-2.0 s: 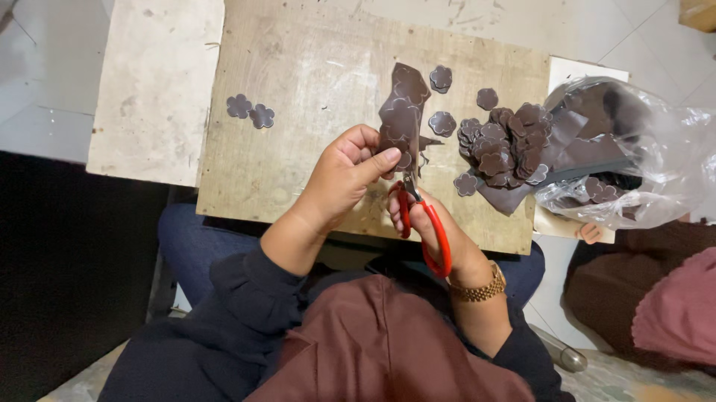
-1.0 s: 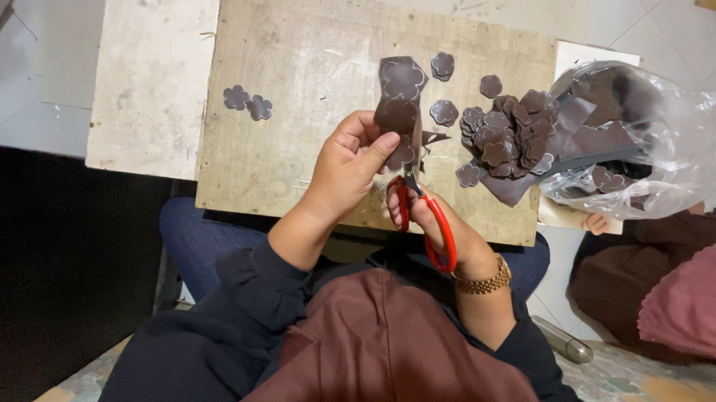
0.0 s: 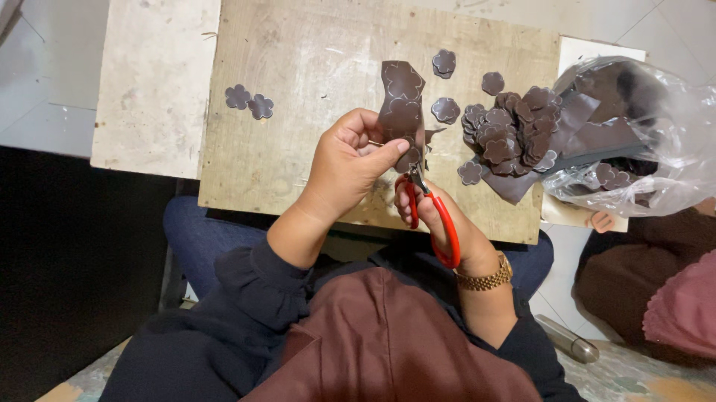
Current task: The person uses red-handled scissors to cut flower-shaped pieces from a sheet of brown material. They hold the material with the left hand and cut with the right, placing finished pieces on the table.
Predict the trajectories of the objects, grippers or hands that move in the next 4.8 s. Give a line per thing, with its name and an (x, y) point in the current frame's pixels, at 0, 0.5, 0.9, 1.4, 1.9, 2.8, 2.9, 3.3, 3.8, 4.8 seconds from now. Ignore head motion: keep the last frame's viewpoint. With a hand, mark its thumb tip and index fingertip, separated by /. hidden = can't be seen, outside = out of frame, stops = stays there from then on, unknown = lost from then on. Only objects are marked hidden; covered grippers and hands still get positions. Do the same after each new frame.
red-handled scissors: (422, 190) (446, 173) (455, 152) (461, 148) (462, 146) (460, 147) (460, 149) (449, 151) (444, 149) (427, 165)
brown sheet with flower outlines: (402, 114) (426, 103) (435, 82) (442, 79) (444, 79) (446, 81) (446, 84) (440, 86) (445, 82) (432, 100)
left hand: (403, 144)/(396, 130) (431, 129)/(427, 117) (442, 108)/(437, 97) (444, 102)/(441, 94) (442, 103)/(438, 95) (440, 106)/(427, 74) (440, 108)/(428, 77) (430, 109)/(420, 76) (429, 106)/(432, 111) (409, 122)/(410, 128)
right hand: (426, 203)/(404, 209) (448, 179)/(424, 187) (456, 155)/(437, 171) (463, 151)/(445, 168) (464, 150)/(446, 168) (462, 153)/(446, 169) (462, 156)/(445, 170) (449, 156)/(436, 172) (442, 153)/(427, 167) (429, 171)/(412, 182)

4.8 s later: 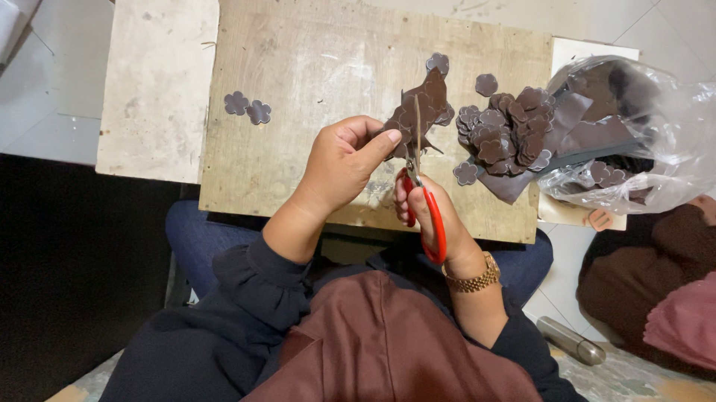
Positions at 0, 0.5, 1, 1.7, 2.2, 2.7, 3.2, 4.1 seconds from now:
red-handled scissors: (416, 182) (402, 185) (389, 185) (381, 185) (396, 178) (395, 177) stops
brown sheet with flower outlines: (418, 112) (405, 117) (394, 118) (385, 126) (404, 115) (405, 122) (403, 120) (402, 116)
left hand: (394, 136)/(396, 143) (376, 138)/(379, 144) (371, 138)/(373, 142) (360, 140)/(361, 149) (384, 139)/(389, 133) (380, 138)/(382, 141) (378, 137)/(384, 138) (375, 128)/(384, 123)
right hand: (417, 191)/(401, 201) (401, 194)/(390, 207) (386, 197)/(372, 200) (378, 198)/(366, 200) (395, 187)/(382, 194) (396, 190)/(380, 195) (398, 184)/(383, 195) (392, 182)/(380, 194)

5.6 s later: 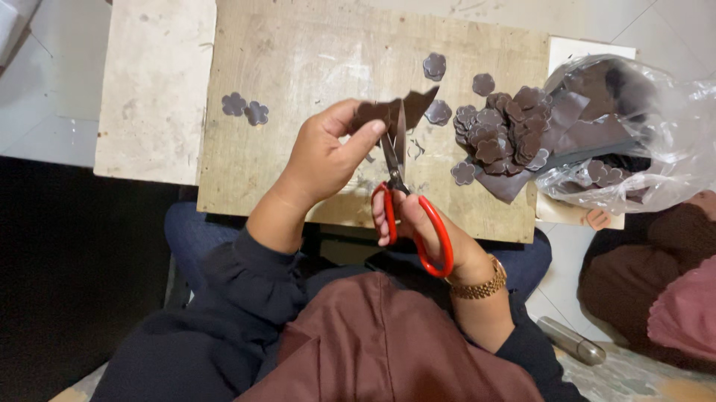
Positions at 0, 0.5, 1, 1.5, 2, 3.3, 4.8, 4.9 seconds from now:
red-handled scissors: (399, 189) (391, 191) (389, 191) (397, 191) (382, 182) (380, 168) (395, 159) (394, 159)
brown sheet with flower outlines: (404, 111) (404, 143) (404, 143) (415, 146) (397, 140) (401, 136) (411, 126) (410, 126)
left hand: (381, 127)/(386, 121) (370, 147)/(380, 150) (366, 146)/(378, 148) (375, 145)/(387, 144) (361, 140)/(379, 140) (359, 124)/(375, 121) (370, 113)/(382, 116) (370, 112)/(382, 118)
right hand: (414, 196)/(377, 214) (395, 201)/(369, 206) (394, 204)/(370, 204) (404, 199)/(381, 209) (384, 193)/(363, 202) (385, 181)/(356, 191) (400, 167)/(380, 185) (400, 166)/(382, 185)

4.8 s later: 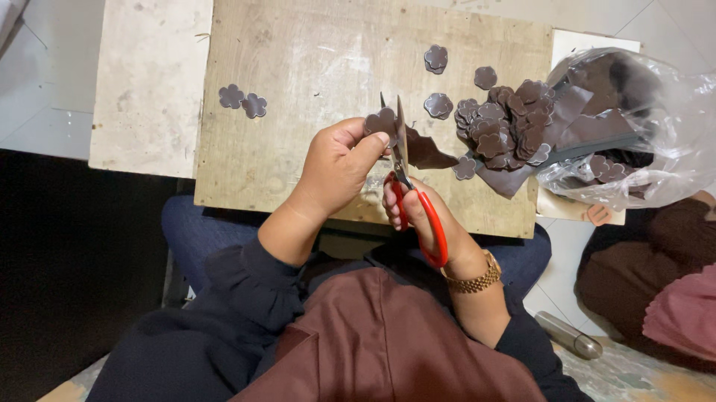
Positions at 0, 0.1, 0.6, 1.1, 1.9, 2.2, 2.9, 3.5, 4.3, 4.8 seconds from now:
red-handled scissors: (405, 183) (404, 183) (405, 184) (405, 187) (398, 190) (384, 189) (373, 189) (378, 183) (370, 181) (376, 180)
brown sheet with flower outlines: (421, 151) (420, 150) (416, 153) (418, 157) (409, 162) (393, 163) (388, 161) (397, 147) (386, 137) (391, 133)
left hand: (382, 137)/(393, 140) (381, 136)/(392, 141) (380, 136)/(389, 145) (382, 140)/(393, 146) (375, 146)/(380, 139) (361, 147)/(355, 142) (354, 148)/(354, 141) (360, 144)/(360, 139) (351, 146)/(355, 146) (359, 143)/(359, 139)
right hand: (411, 193)/(389, 206) (411, 192)/(391, 206) (411, 195)/(393, 209) (412, 198)/(387, 205) (401, 206)/(380, 210) (388, 206)/(368, 207) (377, 207)/(358, 208) (381, 201)/(361, 202) (373, 196)/(352, 199) (379, 199)/(359, 200)

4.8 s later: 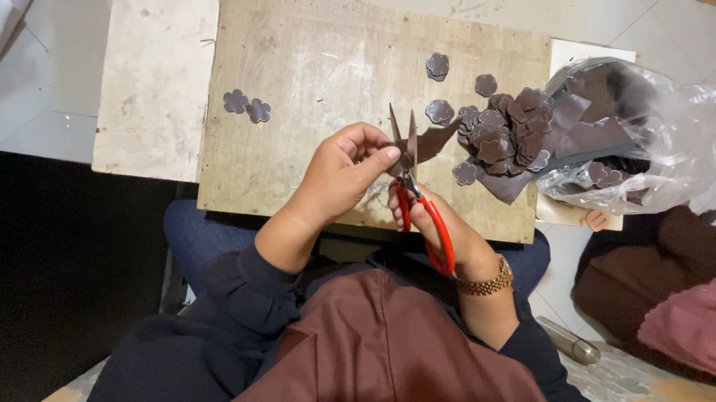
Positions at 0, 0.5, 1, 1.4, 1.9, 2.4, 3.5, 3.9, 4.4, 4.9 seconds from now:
brown sheet with flower outlines: (426, 144) (427, 132) (421, 133) (420, 128) (417, 131) (417, 126) (413, 131) (409, 138) (410, 141) (414, 145)
left hand: (395, 153)/(394, 150) (394, 155)/(398, 153) (387, 153)/(391, 154) (398, 148)/(400, 147) (394, 154)/(396, 151) (397, 150)/(399, 148) (386, 138)/(388, 140) (387, 147)/(386, 152) (400, 138)/(402, 139) (398, 133)/(401, 136)
right hand: (419, 207)/(392, 208) (420, 208)/(393, 215) (417, 204)/(396, 215) (421, 194)/(397, 203) (416, 208)/(393, 208) (417, 197)/(395, 201) (411, 195)/(395, 207) (406, 202)/(392, 205) (412, 190)/(392, 195) (424, 184)/(392, 203)

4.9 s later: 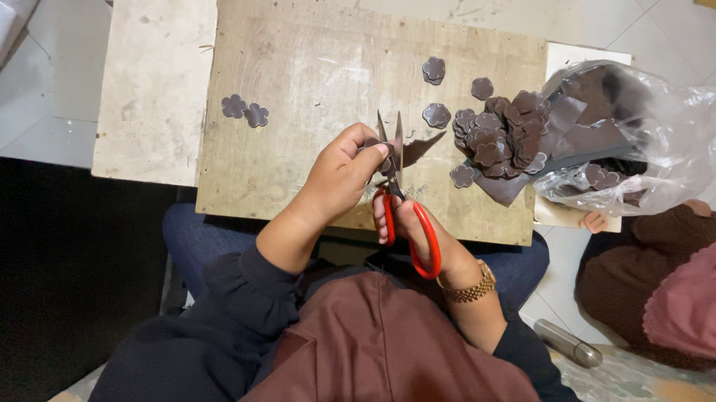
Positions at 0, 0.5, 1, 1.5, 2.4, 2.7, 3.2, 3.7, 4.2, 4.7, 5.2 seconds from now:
red-handled scissors: (397, 193) (397, 192) (400, 192) (401, 191) (403, 190) (396, 190) (385, 182) (344, 183) (395, 167) (477, 171) (525, 131)
brown sheet with flower outlines: (409, 152) (416, 150) (413, 150) (408, 153) (409, 153) (407, 156) (371, 166) (371, 166) (371, 166) (389, 163) (400, 126)
brown flower cutout: hidden hidden hidden hidden hidden (365, 137) (349, 121) (261, 119) (250, 114) stops
left hand: (383, 147)/(387, 150) (381, 147)/(382, 153) (384, 148)/(383, 154) (382, 145)/(380, 152) (385, 142)/(382, 145) (378, 141)/(373, 142) (316, 122)/(330, 118) (169, 108)/(175, 106) (303, 164)/(269, 122) (421, 131)/(415, 118) (446, 97)/(437, 84)
right hand: (409, 201)/(379, 219) (404, 195)/(378, 215) (404, 198)/(388, 219) (403, 196)/(389, 215) (410, 196)/(395, 217) (400, 196)/(390, 220) (386, 178)/(370, 204) (354, 165)/(326, 187) (405, 147)/(372, 169) (467, 144)/(444, 164) (471, 134)/(479, 131)

